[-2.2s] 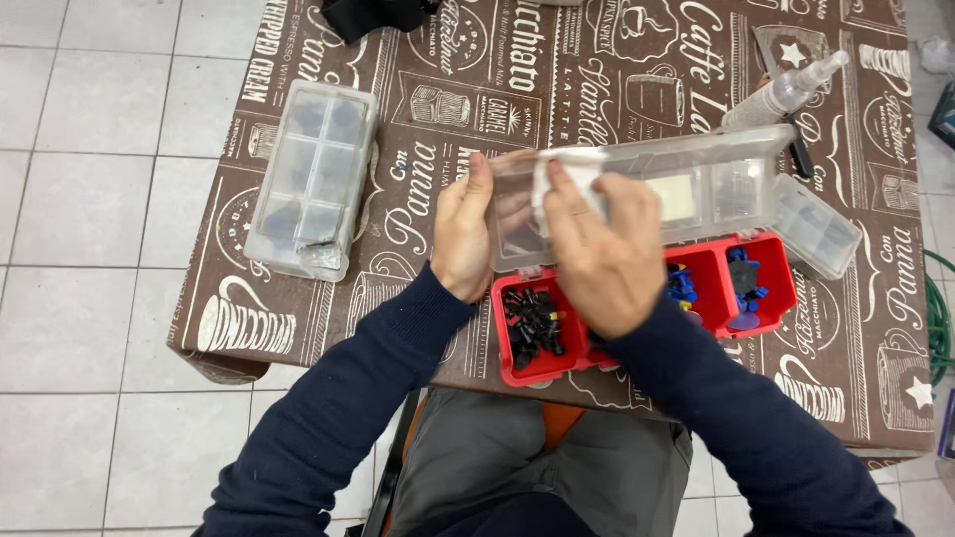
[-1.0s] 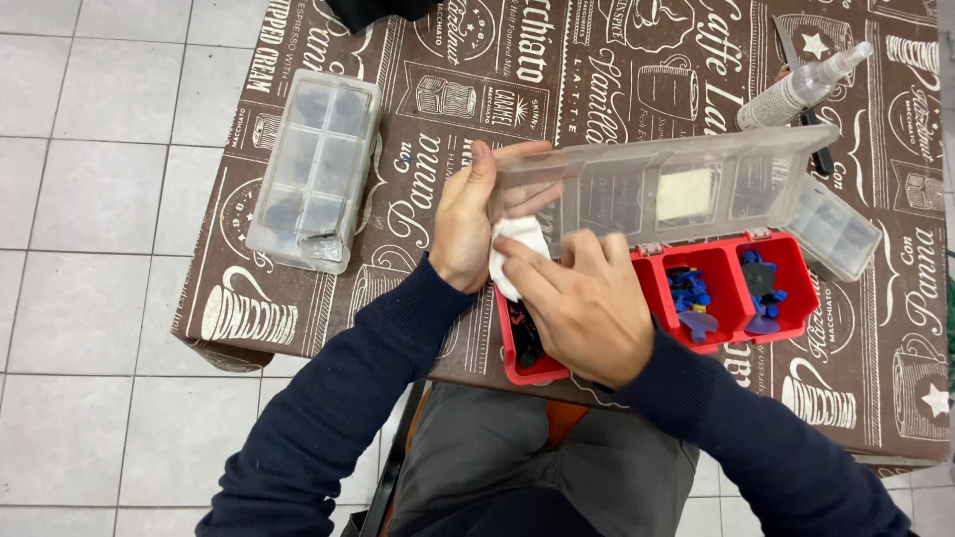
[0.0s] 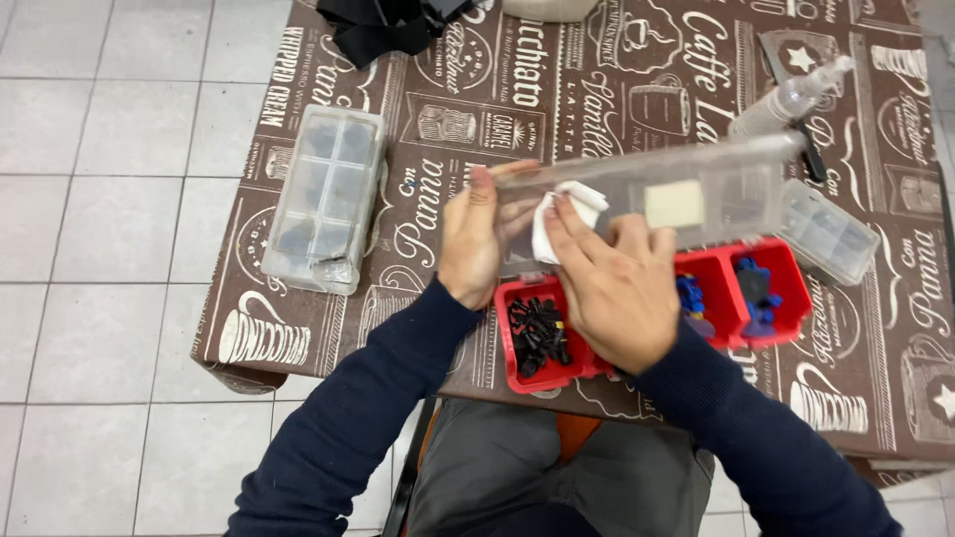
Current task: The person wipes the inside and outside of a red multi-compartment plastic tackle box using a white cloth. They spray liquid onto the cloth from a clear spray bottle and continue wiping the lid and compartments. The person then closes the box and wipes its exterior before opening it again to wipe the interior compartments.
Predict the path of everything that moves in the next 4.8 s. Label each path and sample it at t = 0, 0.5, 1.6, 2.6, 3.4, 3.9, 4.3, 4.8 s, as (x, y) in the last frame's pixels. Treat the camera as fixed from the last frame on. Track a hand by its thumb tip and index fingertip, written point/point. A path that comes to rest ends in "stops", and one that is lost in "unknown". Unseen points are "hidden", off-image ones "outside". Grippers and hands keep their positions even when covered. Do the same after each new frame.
white cloth: (564, 216) (517, 274) (540, 254) (557, 253) (571, 185) (751, 153) (646, 181) (715, 172)
left hand: (470, 169)/(534, 162) (468, 175)/(531, 168) (501, 179)/(540, 172) (482, 171)/(518, 171) (492, 174)/(526, 173) (493, 179)/(530, 178) (486, 180)/(523, 180) (491, 186)/(528, 186)
right hand: (563, 263)/(550, 214) (518, 318)/(502, 275) (539, 275)/(540, 270) (571, 269)/(564, 268) (567, 186)/(562, 180) (763, 161)/(741, 156) (651, 187)/(638, 180) (718, 169)/(717, 161)

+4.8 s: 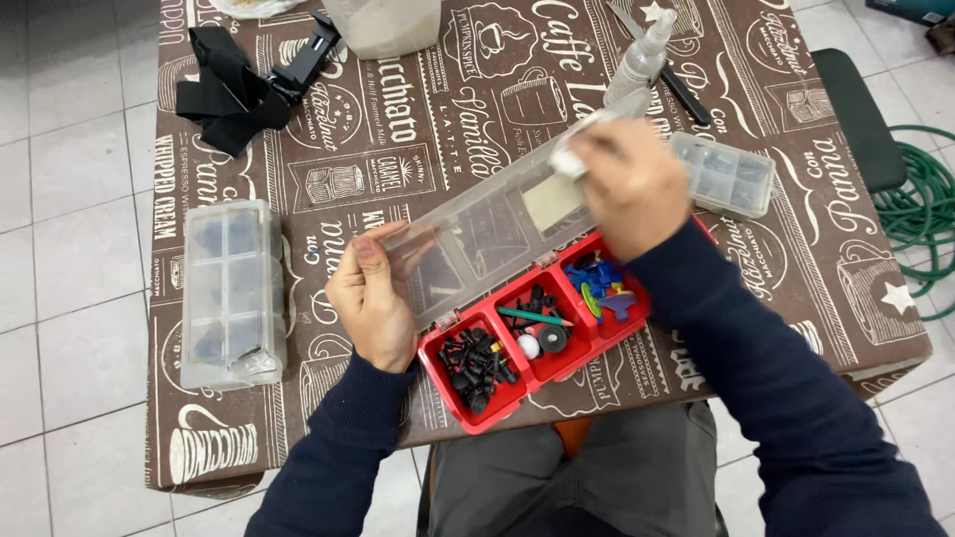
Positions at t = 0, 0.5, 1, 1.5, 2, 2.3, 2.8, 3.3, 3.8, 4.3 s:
red tackle box with clear lid: (540, 264) (543, 261) (531, 265) (529, 270) (526, 262) (530, 274) (530, 272) (527, 272) (520, 268) (537, 269)
white cloth: (575, 154) (422, 239) (466, 220) (456, 270) (476, 284) (512, 243) (493, 260) (465, 225) (463, 290) (639, 193)
right hand: (577, 150)/(572, 143) (424, 240)/(415, 234) (478, 216)/(468, 212) (462, 274)/(456, 263) (500, 278)/(471, 281) (522, 241)/(514, 217) (514, 267)/(495, 261) (474, 239)/(462, 233) (473, 288)/(471, 293) (657, 178)/(639, 192)

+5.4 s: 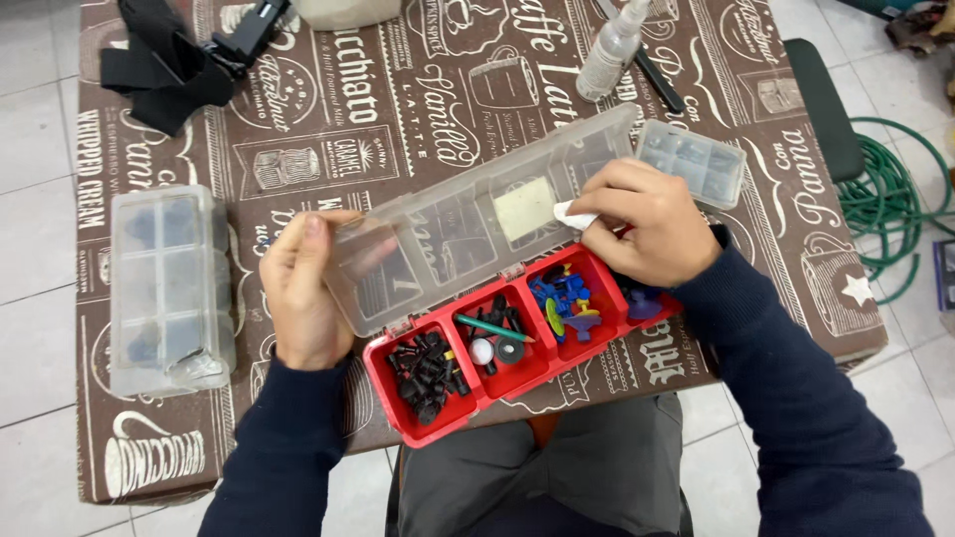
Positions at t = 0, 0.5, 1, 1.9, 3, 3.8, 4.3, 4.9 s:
red tackle box with clear lid: (516, 273) (504, 299) (513, 310) (527, 330) (524, 335) (521, 338) (517, 338) (513, 336)
white cloth: (575, 215) (485, 229) (525, 190) (495, 233) (367, 396) (384, 366) (479, 283) (457, 298)
left hand: (307, 215)/(353, 214) (468, 231)/(473, 249) (469, 243)/(503, 225) (479, 207)/(504, 225) (484, 211)/(496, 207) (490, 216)/(505, 217) (483, 206)/(497, 207) (472, 202)/(489, 206)
right hand: (586, 214)/(572, 216) (500, 239)/(482, 231) (530, 195)/(524, 185) (496, 237)/(489, 221) (383, 405)/(369, 397) (396, 363)/(376, 357) (497, 284)/(488, 277) (469, 298)/(459, 295)

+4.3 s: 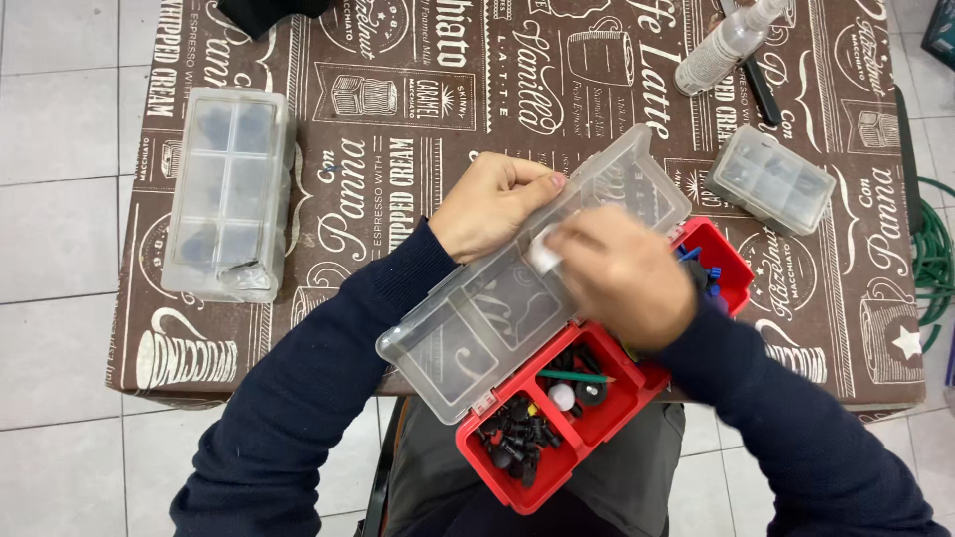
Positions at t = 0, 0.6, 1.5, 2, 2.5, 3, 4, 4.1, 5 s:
white cloth: (545, 252) (521, 262) (545, 276) (527, 249) (626, 207) (540, 261) (606, 140) (610, 138) (601, 205)
left hand: (561, 177)/(573, 180) (555, 169)/(569, 177) (556, 176)/(572, 179) (563, 161)/(573, 166) (567, 187)/(575, 182) (567, 181)/(571, 182) (559, 192)/(584, 156) stops
right hand: (564, 257)/(555, 248) (535, 264)/(524, 260) (553, 274)/(557, 264) (542, 250)/(530, 238) (648, 213)/(637, 209) (555, 274)/(541, 268) (620, 151)/(610, 143) (622, 144)/(613, 139) (619, 125)/(617, 126)

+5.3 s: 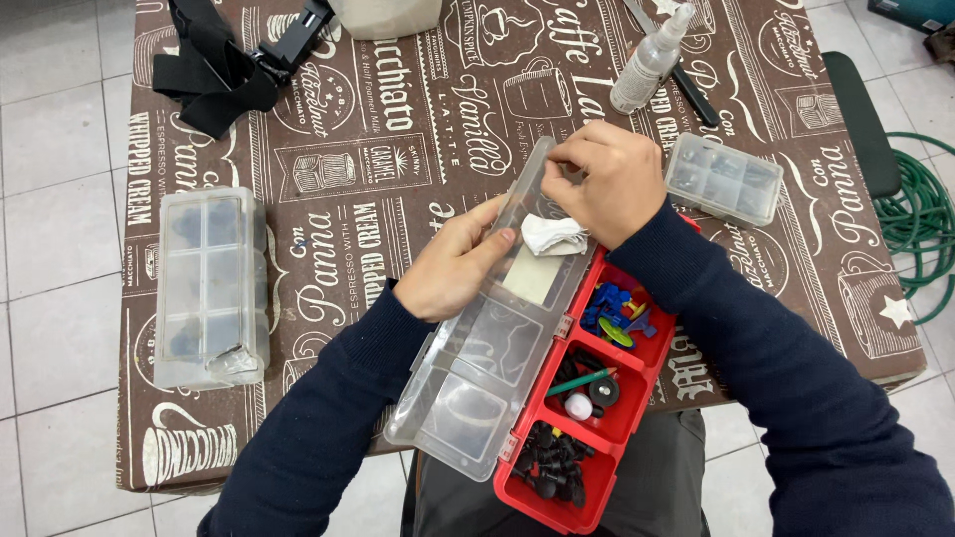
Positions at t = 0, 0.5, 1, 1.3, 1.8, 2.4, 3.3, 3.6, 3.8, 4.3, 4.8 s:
right hand: (553, 155)/(551, 161) (553, 155)/(550, 160) (574, 142)/(566, 142) (545, 157)/(546, 137) (555, 152)/(548, 135) (546, 154)/(555, 138) (555, 152)/(552, 150) (543, 156)/(546, 158) (540, 150)/(546, 157) (542, 146)/(545, 150) (575, 128)/(566, 137)

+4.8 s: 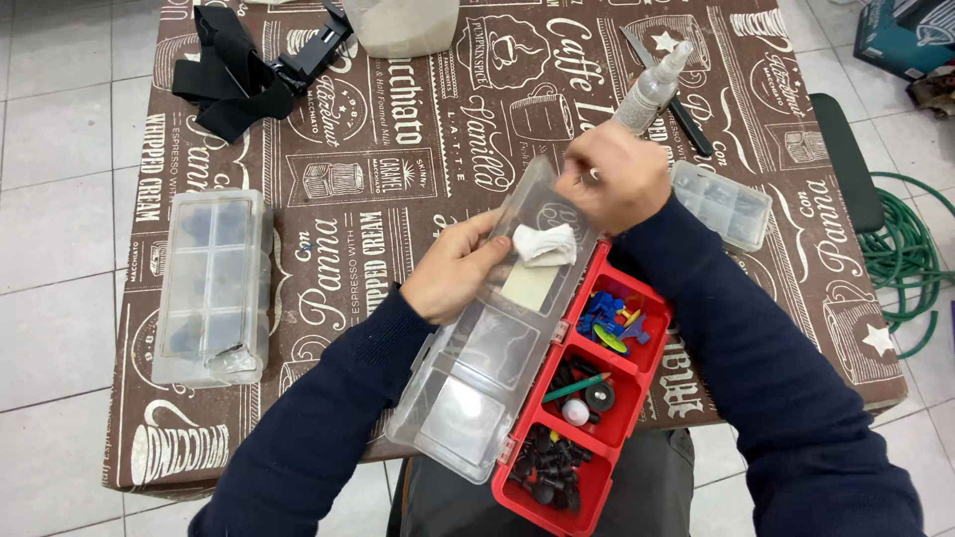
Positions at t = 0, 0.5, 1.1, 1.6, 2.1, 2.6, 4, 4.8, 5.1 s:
white cloth: (545, 245) (545, 245) (545, 245) (545, 245) (545, 245) (545, 245) (547, 227) (592, 216) (579, 255)
clear spray bottle: (651, 92) (651, 92) (651, 92) (648, 126) (581, 172) (580, 170) (647, 119) stops
left hand: (517, 237)/(531, 207) (507, 244)/(521, 212) (517, 244)/(529, 211) (521, 246)/(527, 189) (523, 240)/(531, 186) (520, 239)/(530, 186) (511, 237)/(523, 195) (524, 245)/(535, 205) (524, 245)/(536, 206)
right hand: (576, 150)/(567, 157) (808, 191)/(784, 217) (735, 109)/(731, 125) (647, 133)/(658, 27) (576, 204)/(545, 144) (578, 202)/(548, 140) (567, 227)/(558, 222) (610, 225)/(623, 228) (593, 266)/(605, 266)

